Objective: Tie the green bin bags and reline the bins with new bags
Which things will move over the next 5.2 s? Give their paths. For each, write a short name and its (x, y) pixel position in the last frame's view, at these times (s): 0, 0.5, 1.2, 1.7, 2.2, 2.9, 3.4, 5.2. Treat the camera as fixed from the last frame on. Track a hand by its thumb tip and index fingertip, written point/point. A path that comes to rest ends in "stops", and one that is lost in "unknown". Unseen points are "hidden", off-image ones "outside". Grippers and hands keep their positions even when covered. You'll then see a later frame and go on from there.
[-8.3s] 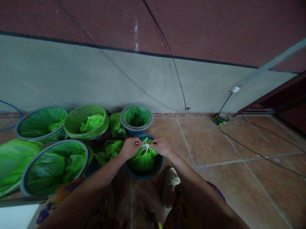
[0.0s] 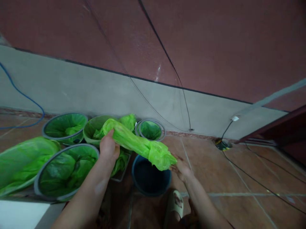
empty green bin bag: (141, 145) (145, 153) (158, 145) (159, 154) (168, 160) (168, 142) (161, 163) (169, 147)
left hand: (115, 129)/(115, 127) (131, 136)/(137, 135) (117, 137)/(119, 136) (147, 151)/(151, 149) (148, 155)/(155, 148) (135, 144)/(138, 136) (146, 151)/(150, 145) (143, 143)/(144, 141)
right hand: (169, 153)/(166, 155) (166, 168)/(162, 165) (206, 152)/(207, 152) (169, 160)/(167, 151) (184, 156)/(183, 155) (198, 155)/(202, 153) (183, 158)/(177, 151) unknown

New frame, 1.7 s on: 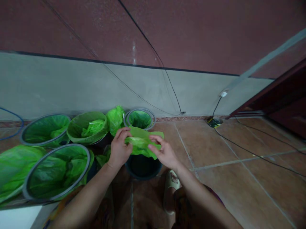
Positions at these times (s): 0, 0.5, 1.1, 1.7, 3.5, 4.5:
empty green bin bag: (141, 141) (152, 146) (152, 129) (147, 150) (152, 133) (142, 124)
left hand: (128, 141)/(132, 138) (133, 144)/(139, 136) (117, 136)/(119, 127) (129, 141)/(133, 134) (123, 134)/(125, 132) (101, 127)/(107, 127)
right hand: (151, 145)/(150, 138) (167, 139)/(166, 139) (184, 136)/(188, 134) (169, 141)/(163, 136) unknown

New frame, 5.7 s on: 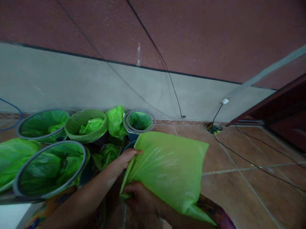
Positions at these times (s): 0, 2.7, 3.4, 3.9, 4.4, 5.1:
empty green bin bag: (167, 172) (148, 152) (137, 158) (141, 150) (137, 150) (138, 151)
left hand: (143, 154)/(143, 154) (120, 147)/(122, 143) (119, 141)/(118, 137) (117, 137)/(116, 134) unknown

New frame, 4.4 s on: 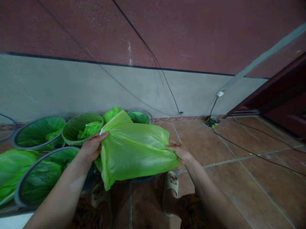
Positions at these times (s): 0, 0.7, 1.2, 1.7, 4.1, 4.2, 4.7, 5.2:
empty green bin bag: (136, 150) (137, 150) (135, 154) (145, 160) (145, 165) (145, 166) (145, 167) (142, 164)
right hand: (166, 147)/(165, 141) (166, 154)/(163, 143) (166, 148)/(167, 154) (170, 140)/(167, 140) (164, 146)/(164, 150) (165, 151)/(165, 154) (159, 148)/(158, 145) (148, 151)/(144, 153)

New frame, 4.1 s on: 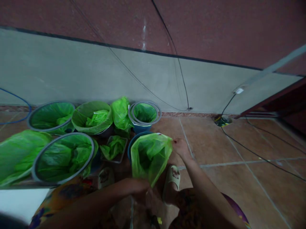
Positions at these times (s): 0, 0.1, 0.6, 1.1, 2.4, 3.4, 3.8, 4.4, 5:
empty green bin bag: (151, 157) (151, 158) (151, 159) (148, 156) (154, 153) (152, 159) (152, 159) (151, 160) (148, 163)
right hand: (171, 141)/(170, 145) (172, 146)/(171, 149) (166, 143)/(165, 139) (155, 145)/(151, 146) (164, 137)/(163, 140) (158, 139)/(155, 138) (159, 138)/(154, 139) (164, 139)/(162, 141) (156, 141)/(154, 140)

